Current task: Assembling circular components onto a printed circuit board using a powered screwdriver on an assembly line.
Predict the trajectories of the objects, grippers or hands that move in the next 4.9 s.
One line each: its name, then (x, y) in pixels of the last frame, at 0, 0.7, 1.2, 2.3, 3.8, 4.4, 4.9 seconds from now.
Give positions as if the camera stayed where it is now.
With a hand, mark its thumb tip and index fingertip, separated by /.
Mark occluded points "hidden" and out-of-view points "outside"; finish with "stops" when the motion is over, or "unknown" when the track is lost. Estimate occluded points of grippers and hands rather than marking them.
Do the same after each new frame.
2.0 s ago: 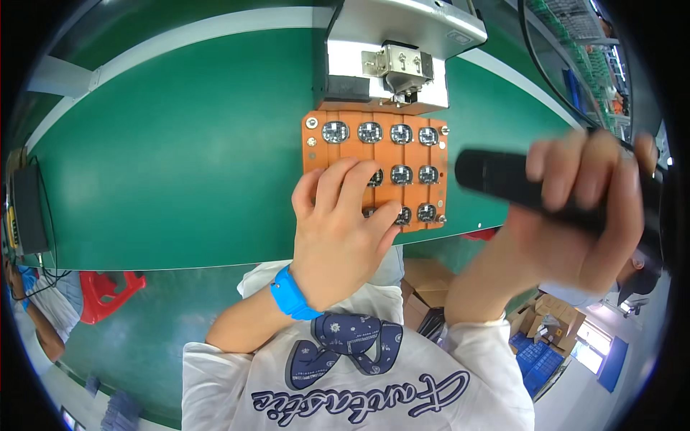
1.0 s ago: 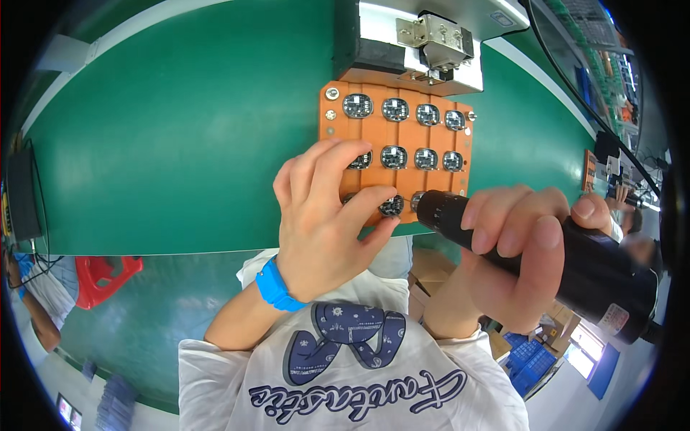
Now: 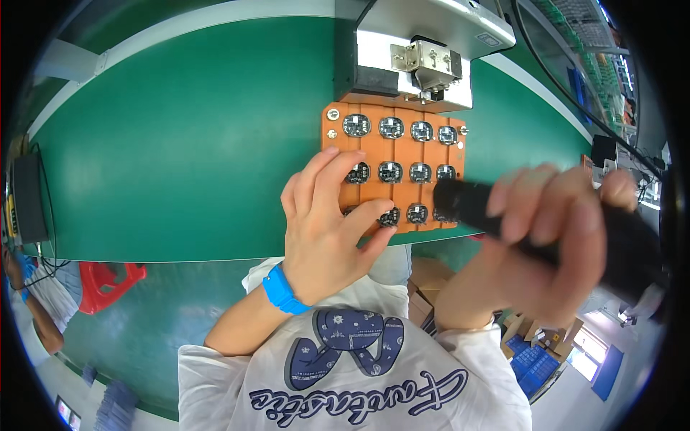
black electric screwdriver: (561, 232) (552, 242) (503, 264) (497, 270) (536, 66) (490, 265) (467, 250)
left hand: (375, 230)/(384, 210) (372, 229)/(380, 206) (372, 230)/(382, 207) (371, 230)/(382, 207) (369, 248)/(359, 208) (348, 232)/(350, 210) (351, 235)/(349, 212)
right hand: (574, 211)/(596, 162) (577, 237)/(605, 184) (503, 256)/(538, 205) (494, 277)/(531, 234) (625, 87)/(606, 62) (506, 288)/(545, 229) (475, 256)/(510, 203)

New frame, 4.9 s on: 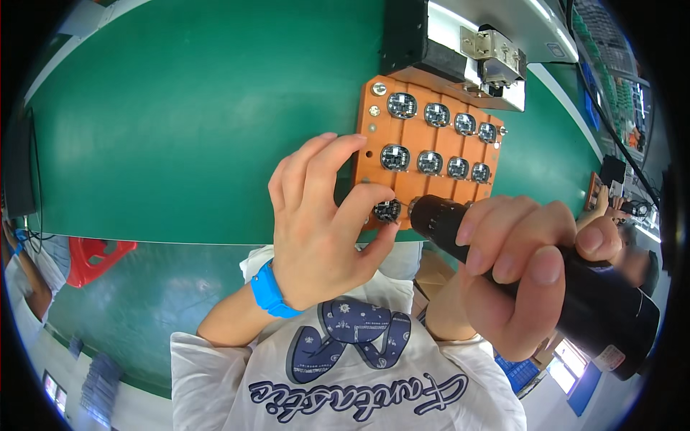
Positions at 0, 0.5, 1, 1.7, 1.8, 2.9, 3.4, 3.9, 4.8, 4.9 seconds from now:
black electric screwdriver: (539, 269) (544, 275) (619, 175) (624, 90) (626, 91) (531, 291) (518, 336) (579, 245) (545, 183) (545, 181)
left hand: (376, 225)/(382, 201) (376, 224)/(383, 201) (373, 224)/(380, 203) (370, 228)/(377, 199) (370, 228)/(377, 200) (376, 223)/(385, 194) (380, 221)/(382, 195) (405, 368)/(451, 338) (494, 389)/(545, 394) (492, 391)/(541, 402)
right hand: (543, 276)/(588, 227) (524, 266)/(569, 234) unknown

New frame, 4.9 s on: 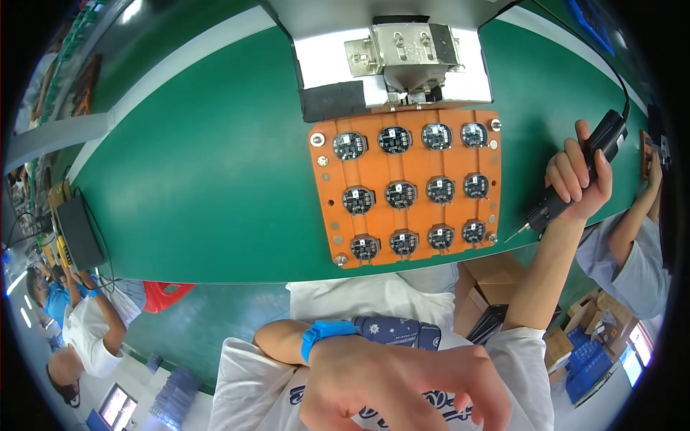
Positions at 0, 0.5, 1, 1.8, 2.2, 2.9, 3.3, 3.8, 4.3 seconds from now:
black electric screwdriver: (577, 170) (577, 173) (569, 201) (506, 222) (500, 222) (532, 217) (519, 220) (534, 143) (473, 38)
orange fixture board with round components: (411, 190) (411, 190) (411, 190) (457, 216) (481, 236) (202, 275) (125, 47) hidden hidden
left hand: outside (419, 425)/outside (256, 294)/(233, 181) (294, 209)/(310, 161) (317, 219)/(313, 163) (204, 278)/(207, 255) (151, 60)/(159, 43) (176, 120)/(187, 103) (239, 54)/(242, 43)
right hand: (598, 154)/(584, 131) (599, 157)/(584, 133) (565, 206)/(536, 152) (490, 241)/(482, 191) (484, 234)/(482, 201) (519, 227)/(510, 178) (508, 220)/(508, 176) (536, 116)/(509, 81) (461, 12)/(468, 4)

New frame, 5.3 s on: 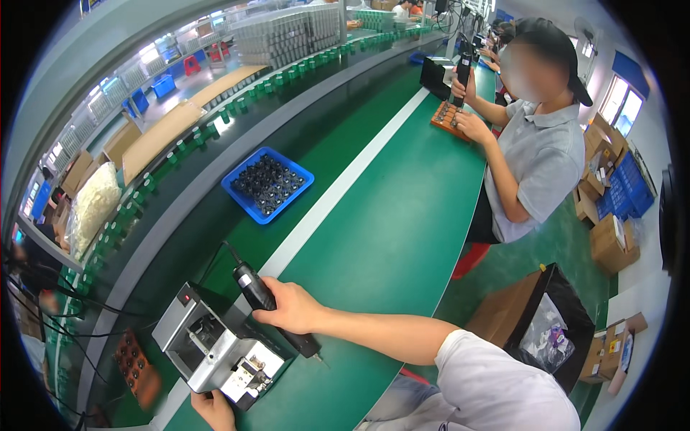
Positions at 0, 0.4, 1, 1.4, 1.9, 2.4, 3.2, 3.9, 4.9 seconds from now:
black electric screwdriver: (276, 311) (273, 314) (272, 315) (275, 317) (274, 316) (272, 316) (275, 320) (273, 323) (273, 325)
left hand: (208, 386)/(203, 376) (212, 387)/(205, 378) (212, 384)/(204, 376) (211, 384)/(203, 376) (211, 383)/(201, 373) (207, 380)/(198, 369) (223, 400)/(211, 383) (218, 400)/(220, 377) (225, 403)/(214, 373)

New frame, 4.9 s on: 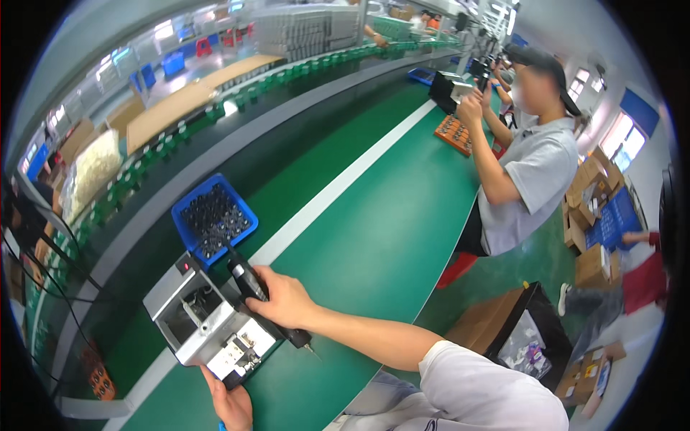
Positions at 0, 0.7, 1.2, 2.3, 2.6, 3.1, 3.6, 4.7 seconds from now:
black electric screwdriver: (268, 304) (275, 305) (287, 290) (266, 302) (264, 304) (267, 307) (266, 308) (259, 303)
left hand: (211, 384)/(201, 351) (220, 392)/(208, 371) (233, 379)/(210, 355) (213, 379)/(203, 365) (211, 381)/(200, 367) (214, 381)/(203, 368) (213, 381)/(202, 368) (204, 373)/(195, 355)
right hand: (250, 302)/(254, 269) (258, 307)/(259, 271) (267, 296)/(264, 266) (249, 304)/(250, 274) (247, 304)/(249, 276) (249, 305)/(251, 279) (248, 306)/(250, 279) (243, 300)/(245, 275)

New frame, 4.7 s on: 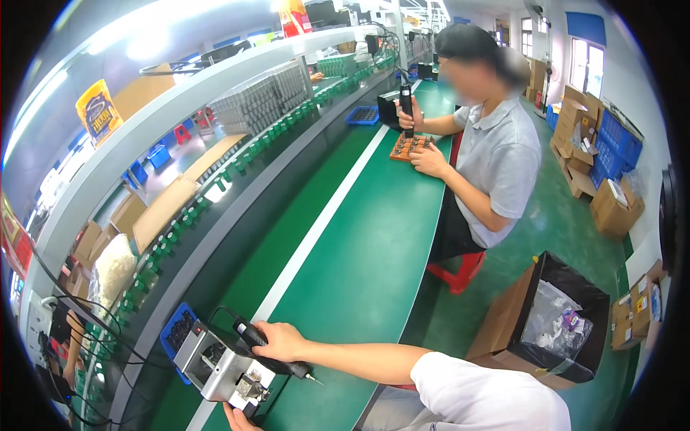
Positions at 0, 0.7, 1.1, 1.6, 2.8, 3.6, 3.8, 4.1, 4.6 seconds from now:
black electric screwdriver: (271, 349) (272, 351) (280, 356) (290, 363) (283, 370) (274, 377) stops
left hand: (234, 409)/(227, 398) (234, 410)/(227, 399) (235, 411)/(227, 401) (232, 416)/(225, 402) (225, 425)/(218, 411) (217, 428)/(212, 414) (218, 428)/(213, 414) outside/(213, 419) outside/(213, 422)
right hand: (256, 349)/(255, 330) (249, 340)/(251, 325) (251, 341)/(247, 319) (254, 339)/(254, 331) (248, 354)/(249, 348) (239, 362)/(241, 354) (244, 364)/(242, 354) outside outside

